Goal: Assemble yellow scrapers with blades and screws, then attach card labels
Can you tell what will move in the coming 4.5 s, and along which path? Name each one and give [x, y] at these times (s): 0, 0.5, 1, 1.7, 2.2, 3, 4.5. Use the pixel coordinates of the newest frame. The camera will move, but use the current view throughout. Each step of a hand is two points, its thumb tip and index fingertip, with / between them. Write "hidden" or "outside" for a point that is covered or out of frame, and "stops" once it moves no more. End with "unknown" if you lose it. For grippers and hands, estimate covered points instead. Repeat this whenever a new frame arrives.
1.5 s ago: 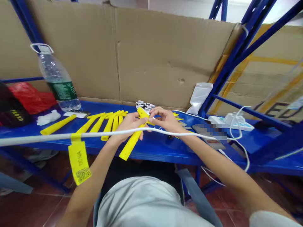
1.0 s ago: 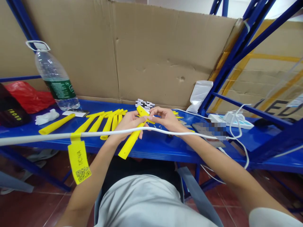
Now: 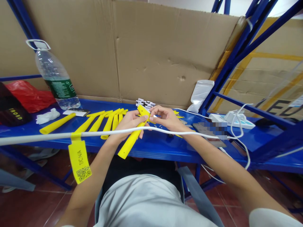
left hand: [153, 117]/[148, 117] [154, 116]/[150, 115] [155, 116]/[149, 116] [154, 117]/[148, 118] [153, 116]/[148, 116] [155, 119]/[150, 116] [153, 131]/[148, 139]
right hand: [149, 121]/[152, 118] [149, 121]/[153, 119] [151, 120]/[154, 116] [150, 116]/[150, 117] [161, 127]/[160, 125] [162, 126]/[160, 127] [151, 124]/[150, 127]

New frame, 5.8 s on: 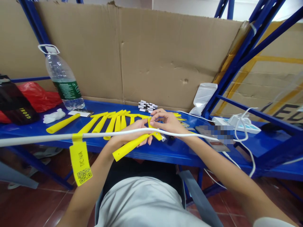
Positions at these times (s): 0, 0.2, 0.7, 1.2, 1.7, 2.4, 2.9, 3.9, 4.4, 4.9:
yellow scraper with blade: [139, 140] [139, 140] [139, 136] [151, 119] [154, 118] [135, 116] [135, 118] [142, 121] [142, 122] [147, 126]
left hand: [157, 131]/[157, 125] [157, 131]/[157, 124] [158, 126]/[154, 122] [150, 130]/[159, 118] [147, 128]/[162, 121] [139, 109]/[136, 98] [138, 110]/[136, 98] [150, 114]/[145, 104] [152, 115]/[147, 105] [154, 116]/[148, 108]
right hand: [149, 125]/[151, 123] [150, 126]/[152, 121] [150, 124]/[150, 124] [153, 120]/[154, 119] [155, 115]/[156, 115] [167, 127]/[165, 123] [169, 130]/[166, 128] [162, 106]/[160, 107] [157, 109]/[158, 109] [157, 112]/[159, 110]

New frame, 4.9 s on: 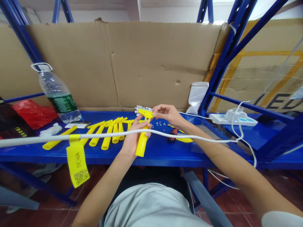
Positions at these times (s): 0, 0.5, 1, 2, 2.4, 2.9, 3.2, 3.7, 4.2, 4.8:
yellow scraper with blade: [143, 132] [144, 131] [143, 130] [142, 129] [143, 130] [150, 135] [151, 136] stops
left hand: [149, 121]/[144, 113] [149, 122]/[144, 114] [145, 120]/[140, 111] [144, 119]/[139, 109] [147, 120]/[142, 110] [154, 125]/[150, 118] [156, 126]/[152, 118] stops
right hand: [152, 116]/[155, 114] [153, 116]/[154, 111] [156, 115]/[157, 119] [162, 129]/[162, 128] [158, 112]/[157, 112] [155, 109]/[156, 110] [151, 118]/[154, 118] [151, 119]/[156, 118] [151, 118]/[153, 116] [153, 114]/[154, 116]

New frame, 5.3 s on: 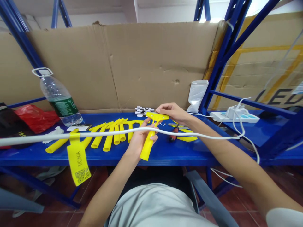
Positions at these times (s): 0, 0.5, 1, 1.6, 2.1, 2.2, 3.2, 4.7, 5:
yellow scraper with blade: [151, 135] [151, 134] [146, 131] [146, 132] [152, 136] [154, 137] [147, 131] [148, 136] [149, 137]
red and black screwdriver: [174, 134] [174, 134] [177, 127] [181, 117] [199, 109] [201, 110] [203, 103] [199, 104] [201, 106]
left hand: [155, 125]/[151, 116] [153, 124]/[149, 115] [147, 121]/[142, 113] [148, 123]/[142, 111] [154, 129]/[151, 114] [155, 130]/[153, 116] [152, 123]/[145, 113] [152, 128]/[147, 120] [155, 129]/[148, 121]

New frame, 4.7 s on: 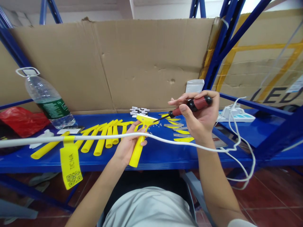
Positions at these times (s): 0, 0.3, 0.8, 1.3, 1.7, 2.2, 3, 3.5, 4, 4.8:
yellow scraper with blade: [141, 139] [142, 140] [148, 145] stops
left hand: [145, 131]/[141, 121] [148, 132]/[142, 123] [154, 136]/[148, 128] [155, 135]/[148, 127] [155, 134]/[148, 127] [154, 133]/[148, 127] [154, 133]/[147, 127] [155, 134]/[148, 127] stops
right hand: [180, 104]/[197, 101] [175, 108]/[196, 103] [178, 118]/[188, 99] [177, 115]/[189, 96] [176, 114]/[189, 95] [175, 116]/[185, 93] stops

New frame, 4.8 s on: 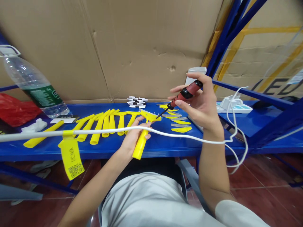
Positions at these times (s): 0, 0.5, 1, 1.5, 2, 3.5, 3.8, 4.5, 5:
red and black screwdriver: [183, 95] [183, 97] [183, 97] [183, 97] [183, 95] [194, 89] [217, 80] [189, 92] [189, 92]
right hand: [174, 106]/[186, 77] [174, 106]/[185, 79] [174, 107]/[185, 78] [173, 108]/[185, 77] [174, 106]/[186, 75] [182, 99]/[204, 68] [209, 83]/[247, 63] [178, 104]/[198, 80] [176, 105]/[199, 81]

